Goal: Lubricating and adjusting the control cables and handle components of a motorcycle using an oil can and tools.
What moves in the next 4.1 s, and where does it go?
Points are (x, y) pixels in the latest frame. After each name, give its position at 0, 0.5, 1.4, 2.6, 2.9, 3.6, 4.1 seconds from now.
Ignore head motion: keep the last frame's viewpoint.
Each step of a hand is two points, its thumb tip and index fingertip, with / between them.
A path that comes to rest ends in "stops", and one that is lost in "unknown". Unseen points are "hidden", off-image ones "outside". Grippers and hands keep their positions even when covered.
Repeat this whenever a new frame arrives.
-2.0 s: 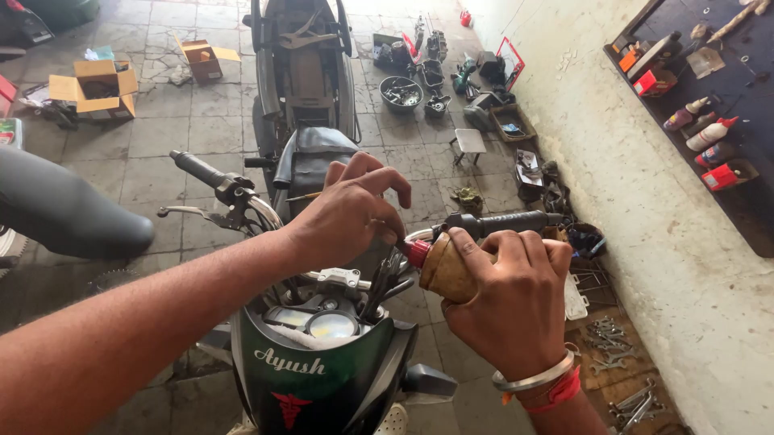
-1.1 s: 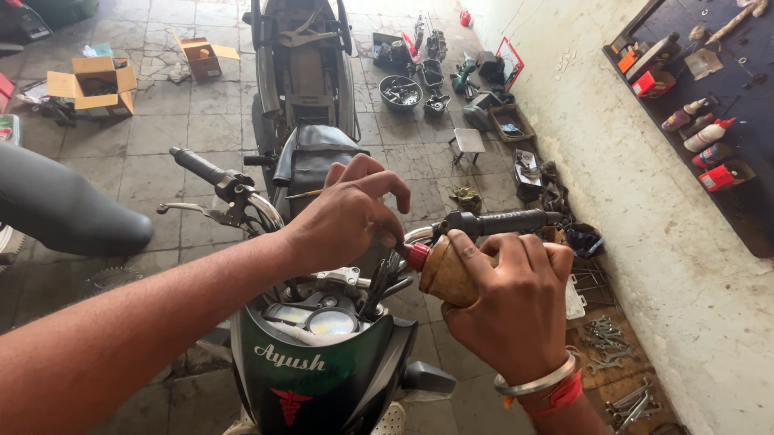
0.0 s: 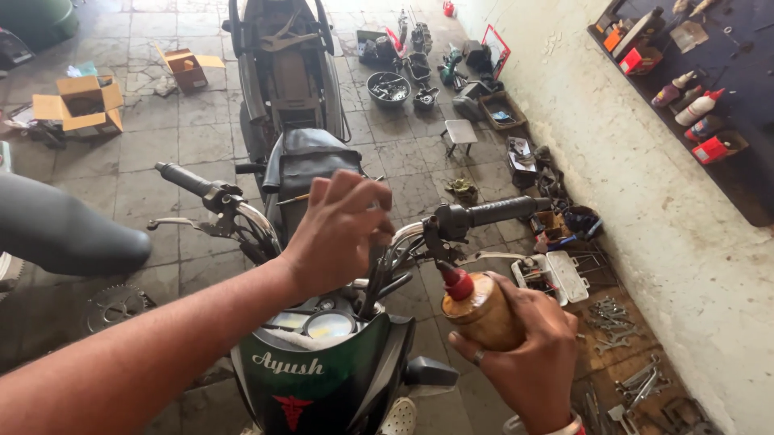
tan oil bottle with red nozzle: (481, 313) (503, 308) (509, 302) (466, 273) (452, 260) (448, 261) (446, 275)
left hand: (381, 237)/(383, 238) (386, 255)/(381, 245) (397, 254)/(390, 246) (395, 234)/(402, 235) (388, 234)/(395, 236) (381, 240)/(386, 243) (379, 255)/(383, 256)
right hand: (452, 340)/(495, 278) (472, 330)/(520, 278) (478, 320)/(524, 273) (456, 298)/(470, 242) (454, 283)/(450, 223) (458, 282)/(442, 225) (456, 306)/(442, 239)

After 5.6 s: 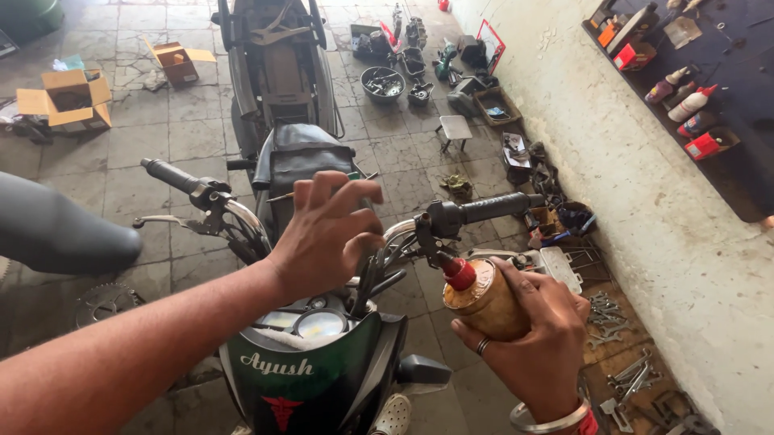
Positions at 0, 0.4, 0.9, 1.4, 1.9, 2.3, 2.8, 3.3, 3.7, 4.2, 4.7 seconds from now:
tan oil bottle with red nozzle: (485, 300) (485, 298) (482, 298) (488, 274) (345, 168) (325, 206) (321, 195) stops
black control cable: (366, 275) (364, 281) (367, 279) (363, 282) (366, 295) (362, 293) (357, 284) (360, 278) (361, 290) (361, 288) (370, 288)
left hand: (377, 247)/(374, 239) (373, 257)/(371, 250) (381, 248)/(380, 241) (377, 257)/(373, 246) (365, 308)/(368, 293) (369, 291)/(371, 273) (368, 270)/(367, 259) (376, 254)/(373, 242) (368, 268)/(366, 261) (370, 266)/(366, 259) (377, 264)/(374, 257)
right hand: (456, 326)/(498, 263) (454, 327)/(497, 262) (449, 321)/(500, 268) (449, 297)/(502, 263) (322, 194)/(359, 149) (320, 229)/(331, 187) (421, 191)/(426, 186) (448, 358)/(449, 366) (440, 347)/(438, 355) (434, 359)/(438, 360) (453, 352)/(455, 352)

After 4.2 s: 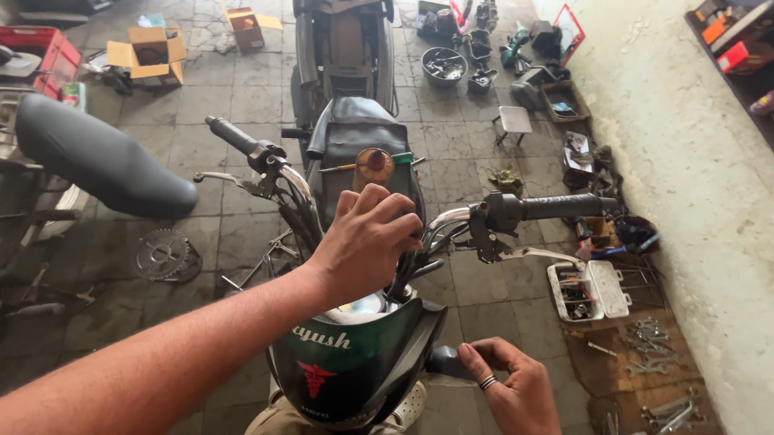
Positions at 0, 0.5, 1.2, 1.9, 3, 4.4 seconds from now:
black control cable: (404, 266) (413, 267) (417, 273) (416, 272) (414, 272) (417, 264)
left hand: (416, 246)/(414, 238) (423, 245)/(422, 237) (424, 247)/(424, 237) (421, 247)/(423, 239) (420, 247)/(420, 237) (431, 237)/(428, 225)
right hand: (465, 351)/(467, 353) (485, 347)/(486, 348) (490, 360)/(489, 363) (494, 356)/(494, 358) (497, 354)/(495, 357) (500, 338)/(499, 341)

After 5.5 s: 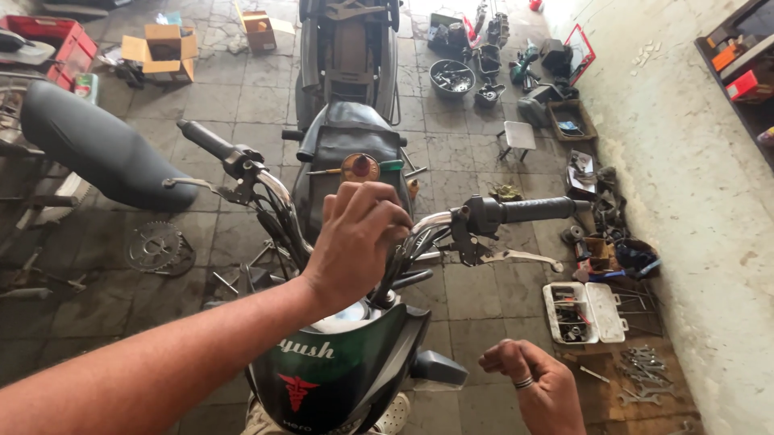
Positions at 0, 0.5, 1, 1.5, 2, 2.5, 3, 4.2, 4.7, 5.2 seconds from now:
tan oil bottle with red nozzle: (359, 170) (359, 170) (366, 177) (409, 143) (462, 252) (460, 241) (452, 246) (446, 254) (452, 256) (483, 285)
black control cable: (393, 266) (379, 287) (371, 280) (380, 262) (390, 248) (384, 257) (381, 261) stops
left hand: (406, 231)/(407, 227) (384, 265)/(390, 260) (382, 270)/(375, 253) (390, 247)/(393, 235) (397, 204)/(403, 203) (396, 212)/(399, 210) (390, 221)/(389, 217) (384, 235)/(388, 229) (389, 237)/(392, 231) (386, 247)/(388, 243)
right hand: (506, 348)/(490, 357) (422, 191)/(435, 188) (350, 198)/(382, 169) (402, 141)/(437, 125) (439, 276)/(466, 219) (443, 269)/(460, 205) (439, 266)/(452, 207) (454, 270)/(440, 208) (452, 279)/(445, 213) (458, 304)/(492, 247)

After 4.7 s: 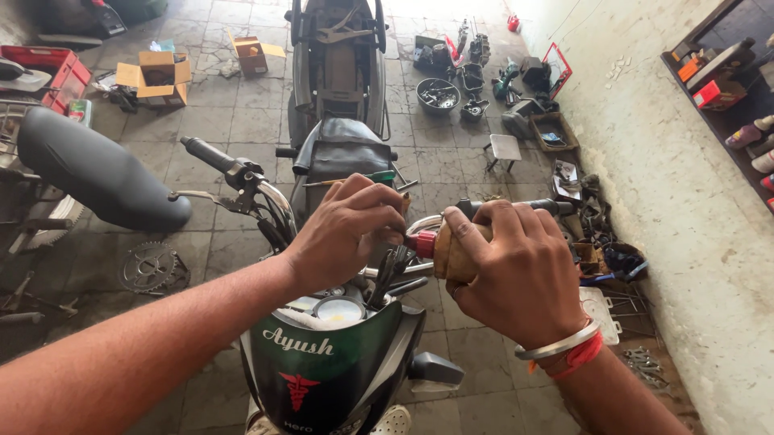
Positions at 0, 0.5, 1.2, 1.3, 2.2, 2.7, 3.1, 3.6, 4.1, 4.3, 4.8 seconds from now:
tan oil bottle with red nozzle: (457, 251) (486, 279) (510, 300) (515, 286) (526, 261) (531, 265) (536, 272) (535, 272) stops
black control cable: (389, 266) (387, 269) (391, 276) (392, 265) (390, 264) (404, 259) (403, 257) (408, 260) (408, 263) (417, 251) (417, 254)
left hand: (397, 239)/(399, 233) (393, 251)/(394, 246) (402, 256)/(405, 242) (405, 240)/(404, 228) (401, 238)/(401, 227) (404, 237)/(424, 228) (406, 227)/(411, 228) (415, 243)/(419, 237) (417, 238)/(419, 243) (428, 235)/(429, 231) (427, 249)/(421, 240)
right hand: (457, 275)/(449, 212) (464, 300)/(493, 244) (484, 300)/(518, 259) (487, 292)/(521, 248) (505, 263)/(533, 223) (506, 268)/(537, 226) (513, 273)/(542, 235) (510, 273)/(540, 234) (510, 269)/(538, 232) stops

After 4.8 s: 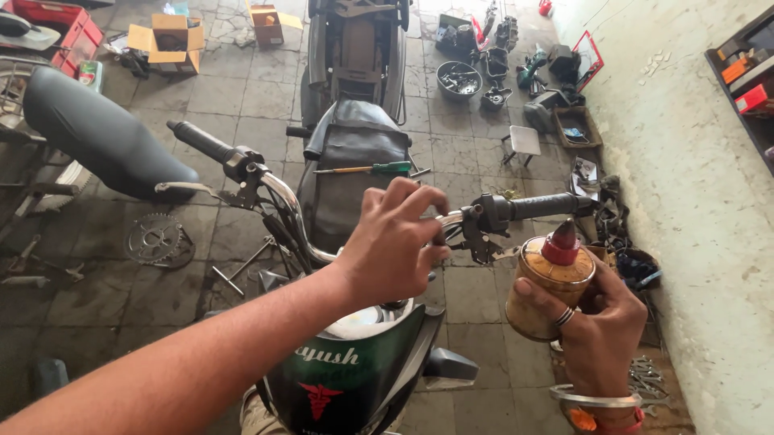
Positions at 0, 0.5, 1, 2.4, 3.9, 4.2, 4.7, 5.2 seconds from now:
tan oil bottle with red nozzle: (550, 285) (553, 292) (559, 292) (553, 298) (398, 144) (370, 167) (362, 155) (362, 155)
black control cable: (431, 260) (431, 243) (440, 246) (417, 258) (391, 269) (395, 272) (402, 263) (417, 236)
left hand: (441, 255)/(436, 245) (442, 257)/(431, 241) (454, 239)/(441, 226) (422, 239)/(425, 232) (389, 248)/(388, 239) (382, 250)/(379, 239) (410, 236)/(405, 225) (429, 220)/(429, 210)
right hand: (527, 283)/(562, 245) (529, 287)/(562, 250) (532, 286)/(564, 250) (531, 293)/(564, 255) (388, 148)/(426, 123) (365, 183)/(393, 157) (393, 187)/(414, 147) (578, 229)/(592, 201)

